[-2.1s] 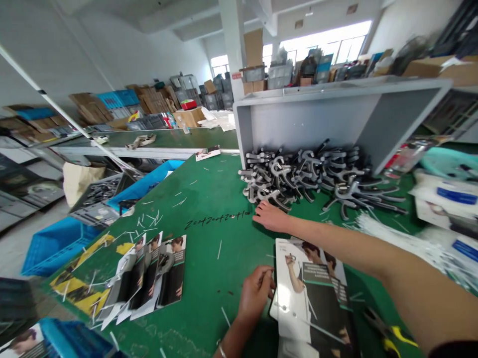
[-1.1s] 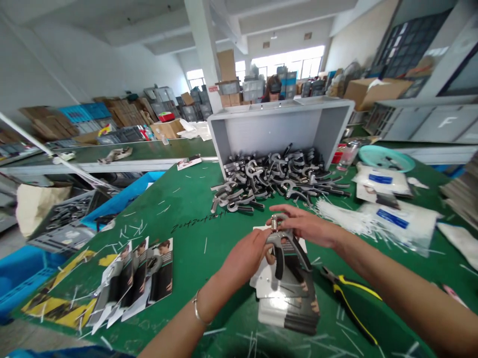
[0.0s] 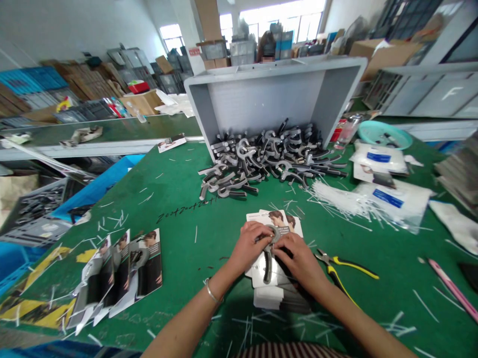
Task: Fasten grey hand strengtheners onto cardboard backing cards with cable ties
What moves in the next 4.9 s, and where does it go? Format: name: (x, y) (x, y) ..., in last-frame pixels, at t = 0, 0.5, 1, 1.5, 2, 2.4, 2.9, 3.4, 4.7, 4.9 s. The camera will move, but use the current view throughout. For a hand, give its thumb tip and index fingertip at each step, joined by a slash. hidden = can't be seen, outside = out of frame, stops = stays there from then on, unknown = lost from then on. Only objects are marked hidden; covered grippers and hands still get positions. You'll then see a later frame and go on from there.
left hand: (272, 238)/(275, 238) (272, 238)/(273, 237) (271, 238)/(273, 238) (272, 240)/(273, 241) (281, 272)/(283, 274) (265, 277)/(259, 265) (248, 269)/(253, 267) (260, 266)/(262, 266) (257, 267)/(258, 276) (261, 275)/(259, 266)
right hand: (273, 249)/(273, 251) (274, 246)/(273, 250) (273, 248)/(275, 253) (274, 244)/(272, 247) (275, 241)/(272, 233) (277, 275)/(277, 274) (269, 273)/(267, 277) (268, 266)/(271, 268) (261, 270)/(263, 272) (264, 269)/(264, 272)

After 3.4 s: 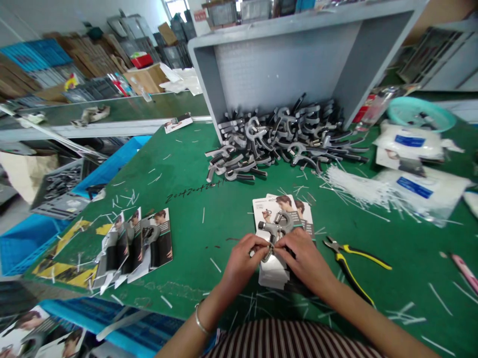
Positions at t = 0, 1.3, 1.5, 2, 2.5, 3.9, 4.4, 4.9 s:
grey hand strengthener: (277, 229) (276, 227) (275, 228) (281, 233) (274, 233) (266, 221) (265, 216) (258, 223)
printed cardboard backing card: (277, 232) (277, 232) (277, 232) (285, 235) (276, 236) (266, 227) (270, 219) (260, 226)
yellow and black cutting pliers: (346, 255) (346, 255) (346, 255) (346, 259) hidden (290, 283) (276, 274) (267, 276)
left hand: (267, 249)/(269, 249) (265, 250)/(266, 259) (268, 257)/(266, 249) (257, 249)/(258, 241) (265, 238)/(263, 222) (253, 230)/(250, 220) (252, 229)/(250, 218) (248, 232)/(243, 220)
right hand: (276, 249)/(278, 252) (269, 253)/(271, 254) (272, 252)/(271, 255) (329, 266)/(328, 251) unknown

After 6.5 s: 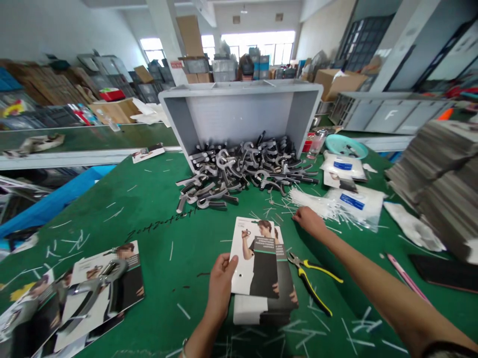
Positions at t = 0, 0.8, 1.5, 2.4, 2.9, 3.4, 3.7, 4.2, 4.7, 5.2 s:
printed cardboard backing card: (255, 257) (243, 271) (221, 260) (233, 274) (233, 275) (234, 274) (233, 275) (233, 276) (232, 272) (251, 269)
white cable tie: (293, 212) (287, 248) (243, 246) (240, 257) (236, 264) (233, 263) (232, 264) (232, 265) (236, 262) hidden
left hand: (237, 256)/(237, 259) (228, 270)/(228, 270) (206, 262)/(213, 257) (226, 311)/(237, 306) unknown
right hand: (292, 217)/(296, 219) (283, 250)/(286, 256) (239, 248)/(237, 248) (240, 256)/(238, 258) (239, 261)/(238, 262) (243, 260)/(235, 265) (244, 260)/(235, 265) (244, 260)/(235, 266) (239, 259)/(240, 263) (319, 228)/(319, 227)

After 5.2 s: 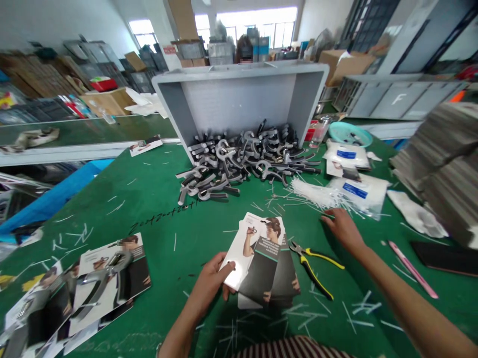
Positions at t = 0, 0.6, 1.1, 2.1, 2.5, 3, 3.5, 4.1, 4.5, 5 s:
printed cardboard backing card: (254, 258) (256, 260) (252, 273) (266, 296) (268, 300) (276, 295) (265, 268) (259, 259) (263, 260) (251, 249)
white cable tie: (327, 214) (309, 221) (264, 233) (251, 238) (251, 246) (229, 281) (237, 233) (243, 230) (246, 237) hidden
left hand: (236, 262)/(238, 259) (226, 258)/(228, 251) (229, 256)/(233, 247) (242, 269)/(238, 257) (225, 295)/(234, 297) (222, 305)/(234, 295) (233, 259)/(243, 254) (240, 247)/(241, 242) (233, 238)/(233, 231) (232, 241)/(233, 240)
right hand: (322, 217)/(322, 216) (308, 217)/(304, 212) (261, 236)/(255, 233) (246, 246)/(247, 252) (247, 250)/(248, 255) (249, 251)/(250, 255) (243, 234)/(244, 235) (246, 227)/(243, 230) (246, 243)/(246, 240) (267, 218)/(265, 220)

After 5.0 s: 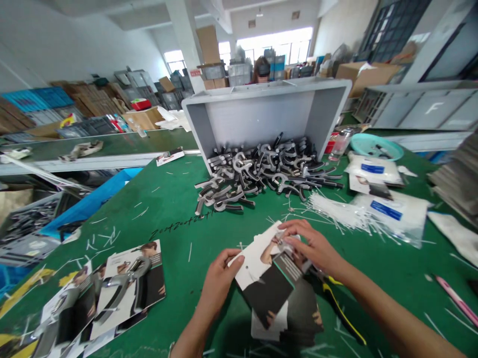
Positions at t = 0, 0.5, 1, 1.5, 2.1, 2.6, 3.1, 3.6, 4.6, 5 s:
grey hand strengthener: (230, 202) (229, 203) (258, 229) (276, 260) (273, 262) (273, 261) (273, 261) (274, 252) (267, 268) (266, 270)
left hand: (249, 259)/(249, 258) (261, 291)/(254, 271) (256, 249)/(249, 226) (266, 267)/(269, 257) (274, 254)/(276, 256) (273, 256)/(276, 256) (275, 259)/(278, 261) (284, 279)/(287, 286) (249, 289)/(255, 287) (268, 295)/(269, 294)
right hand: (286, 238)/(283, 240) (243, 204)/(245, 199) (294, 233)/(286, 243) (300, 265)/(303, 270) (278, 260)/(277, 265) (277, 265)/(277, 271) (277, 264)/(278, 271) (280, 257)/(275, 242) (270, 293)/(268, 299) (274, 293)/(275, 294)

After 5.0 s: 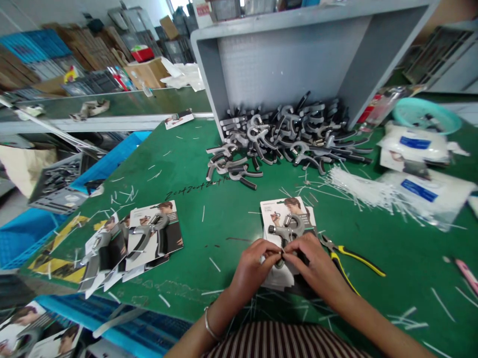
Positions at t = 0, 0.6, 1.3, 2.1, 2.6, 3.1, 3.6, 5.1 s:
grey hand strengthener: (285, 233) (289, 235) (288, 236) (287, 227) (280, 223) (286, 228) (278, 229) (270, 195)
printed cardboard backing card: (287, 234) (287, 234) (287, 234) (287, 234) (286, 228) (288, 229) (276, 231) (273, 197)
yellow and black cutting pliers: (341, 255) (341, 255) (341, 255) (341, 255) (341, 255) (339, 256) (351, 269) (301, 261)
left hand: (279, 256)/(280, 255) (280, 257)/(282, 256) (279, 257)/(280, 256) (280, 245)/(277, 252) (265, 244)/(267, 236) (275, 235)/(265, 220) (268, 228)/(262, 218) (261, 205)/(257, 197)
right hand: (286, 254)/(286, 256) (292, 257)/(295, 262) (289, 256)/(294, 262) (280, 249)/(282, 251) (276, 245)/(275, 248) (343, 272)/(350, 244) (368, 282)/(335, 270) (306, 271)/(283, 268)

